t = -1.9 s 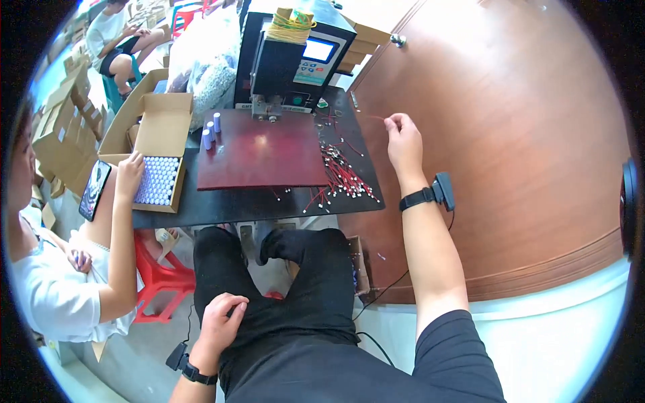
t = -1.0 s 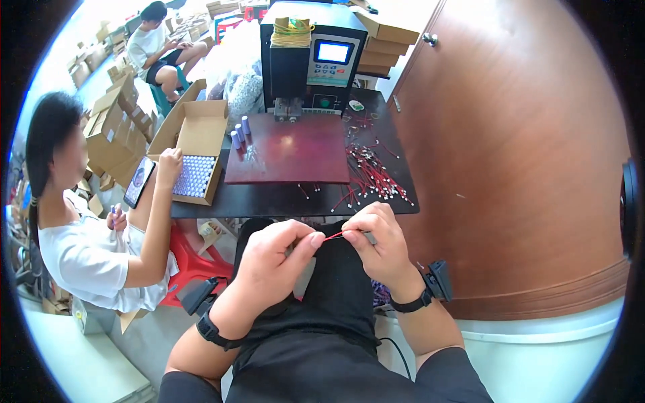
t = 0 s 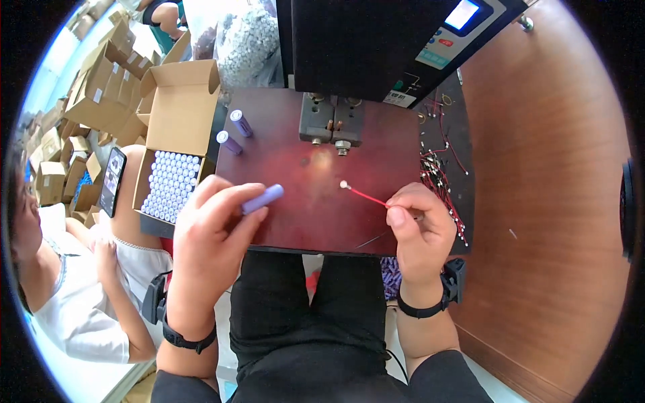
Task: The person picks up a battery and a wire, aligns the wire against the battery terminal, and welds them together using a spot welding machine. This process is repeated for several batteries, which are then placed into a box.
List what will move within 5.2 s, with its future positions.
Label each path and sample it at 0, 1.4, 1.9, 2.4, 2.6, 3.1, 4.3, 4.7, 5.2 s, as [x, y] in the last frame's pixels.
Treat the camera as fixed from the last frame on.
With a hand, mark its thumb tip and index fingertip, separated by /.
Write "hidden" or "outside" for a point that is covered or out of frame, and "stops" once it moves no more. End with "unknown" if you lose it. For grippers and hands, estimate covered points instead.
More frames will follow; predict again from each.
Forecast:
purple cylindrical battery: [262, 198] [324, 147] [321, 147] [321, 146] [323, 145] [326, 143] [321, 161] [321, 144] [322, 144]
red and black wire with white connector: [375, 199] [366, 159] [360, 160] [361, 157] [365, 155] [377, 146] [359, 160] [346, 150] [344, 151]
left hand: [253, 212]/[254, 192] [325, 156]/[319, 140] [324, 157]/[317, 138] [326, 154]/[317, 137] [326, 156]/[314, 138] [334, 157]/[319, 136] [322, 174]/[318, 147] [320, 159]/[311, 137] [322, 157]/[312, 136]
right hand: [385, 210]/[388, 204] [372, 169]/[376, 164] [372, 173]/[373, 166] [373, 166]/[375, 164] [373, 167]/[377, 154] [360, 252]/[337, 237] [375, 197]/[377, 191] [355, 155]/[362, 151] [360, 145]/[365, 142]

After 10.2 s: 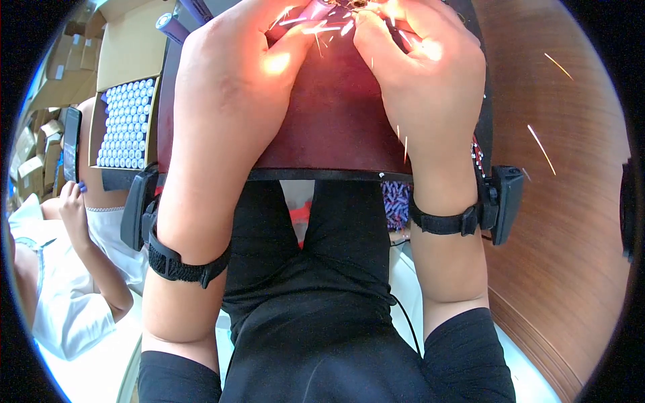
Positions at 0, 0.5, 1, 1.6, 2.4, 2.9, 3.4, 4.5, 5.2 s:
purple cylindrical battery: [315, 11] [355, 59] [443, 225] hidden hidden hidden hidden hidden hidden
purple cylindrical battery: [174, 29] [186, 23] [194, 19] [258, 29] [188, 106] hidden hidden [175, 65] [172, 91]
purple cylindrical battery: hidden hidden hidden hidden hidden hidden hidden [201, 29] [206, 63]
red and black wire with white connector: [343, 28] [385, 69] [453, 227] hidden hidden hidden hidden hidden hidden
left hand: [311, 31]/[301, 13] [347, 85]/[336, 49] [208, 24]/[189, 15] [276, 46]/[256, 28] [200, 116]/[196, 96] [160, 78]/[166, 72] [165, 81]/[167, 75] [223, 56]/[187, 25] [214, 54]/[203, 32]
right hand: [368, 20]/[383, 23] [399, 64]/[402, 63] [452, 234]/[453, 232] [443, 119]/[446, 116] [440, 115]/[444, 110] [435, 117]/[439, 109] [435, 118]/[438, 109] [443, 124]/[443, 109] [443, 125]/[444, 113]

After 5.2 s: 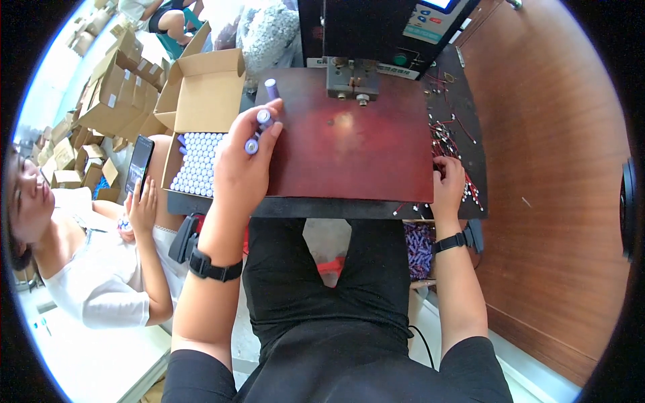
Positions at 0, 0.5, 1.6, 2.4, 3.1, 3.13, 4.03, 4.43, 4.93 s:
purple cylindrical battery: [252, 146] [246, 163] [216, 169] [285, 260] [295, 159] [292, 159] [291, 160] [295, 153] [312, 131]
purple cylindrical battery: [264, 120] [262, 130] [225, 137] [301, 250] [301, 140] [298, 140] [314, 138] [318, 130] [333, 114]
purple cylindrical battery: [273, 133] [283, 157] hidden [230, 171] hidden hidden hidden hidden hidden
red and black wire with white connector: hidden hidden hidden hidden hidden hidden [461, 126] [476, 107] [384, 122]
left hand: [278, 128]/[270, 112] [274, 134]/[275, 114] [235, 141]/[237, 123] [311, 263]/[313, 246] [318, 140]/[304, 126] [317, 140]/[301, 126] [322, 146]/[328, 130] [328, 143]/[329, 126] [329, 127]/[326, 110]
right hand: [437, 170]/[436, 160] [435, 168]/[435, 158] [274, 147]/[255, 122] [306, 261]/[294, 246] [445, 164]/[448, 161] [444, 164]/[448, 161] [476, 129]/[473, 124] [487, 103]/[480, 95] [388, 123]/[386, 120]

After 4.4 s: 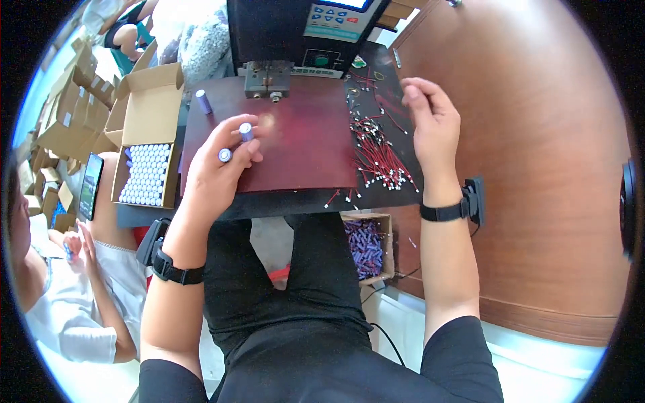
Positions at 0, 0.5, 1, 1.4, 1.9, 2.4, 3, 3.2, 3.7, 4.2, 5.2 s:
purple cylindrical battery: [226, 155] [241, 134] [248, 123] [246, 122] [245, 121] [240, 134] [241, 134] [249, 126] [251, 116] [252, 115] [231, 130]
purple cylindrical battery: [246, 132] [260, 116] [267, 107] [266, 107] [265, 106] [259, 126] [259, 125] [267, 118] [268, 109] [268, 108] [370, 195]
red and black wire with white connector: [398, 95] [308, 119] [309, 108] [303, 107] [302, 108] [304, 136] [300, 129] [295, 115] [292, 112] [293, 109] [394, 201]
left hand: [254, 143]/[256, 128] [257, 128]/[254, 114] [262, 117]/[257, 106] [259, 116]/[256, 106] [265, 116]/[255, 106] [260, 128]/[254, 117] [257, 136]/[254, 118] [271, 127]/[262, 111] [268, 118]/[260, 108] [268, 118]/[261, 109] [248, 127]/[245, 121]
right hand: [408, 89]/[401, 83] [311, 119]/[310, 117] [311, 111]/[312, 110] [306, 112]/[308, 113] [305, 111]/[306, 107] [310, 140]/[310, 126] [308, 133]/[309, 126] [303, 121]/[305, 116] [301, 117]/[303, 112] unknown

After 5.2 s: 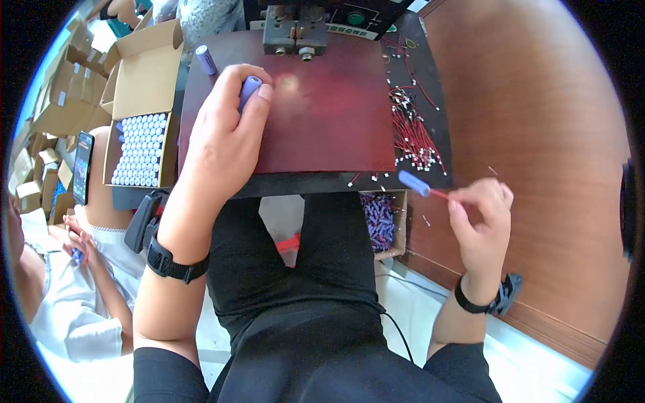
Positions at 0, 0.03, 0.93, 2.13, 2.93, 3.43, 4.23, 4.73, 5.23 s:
purple cylindrical battery: [249, 93] [254, 93] [278, 95] [292, 97] [297, 79] [296, 67] [292, 61] [291, 113] [297, 75]
red and black wire with white connector: hidden hidden [429, 94] [372, 91] [383, 98] [371, 83] [364, 79] [363, 69] [338, 74]
left hand: [273, 90]/[269, 81] [277, 89]/[272, 80] [289, 106]/[293, 75] [297, 107]/[301, 78] [300, 90]/[295, 72] [300, 79]/[289, 65] [306, 71]/[289, 62] [295, 108]/[289, 85] [300, 90]/[289, 69]
right hand: [447, 196]/[452, 196] [453, 210]/[457, 209] [436, 109]/[436, 107] [381, 100]/[383, 89] [398, 107]/[402, 103] [384, 93]/[386, 93] [379, 89]/[378, 86] [379, 78]/[380, 74] [352, 82]/[360, 80]

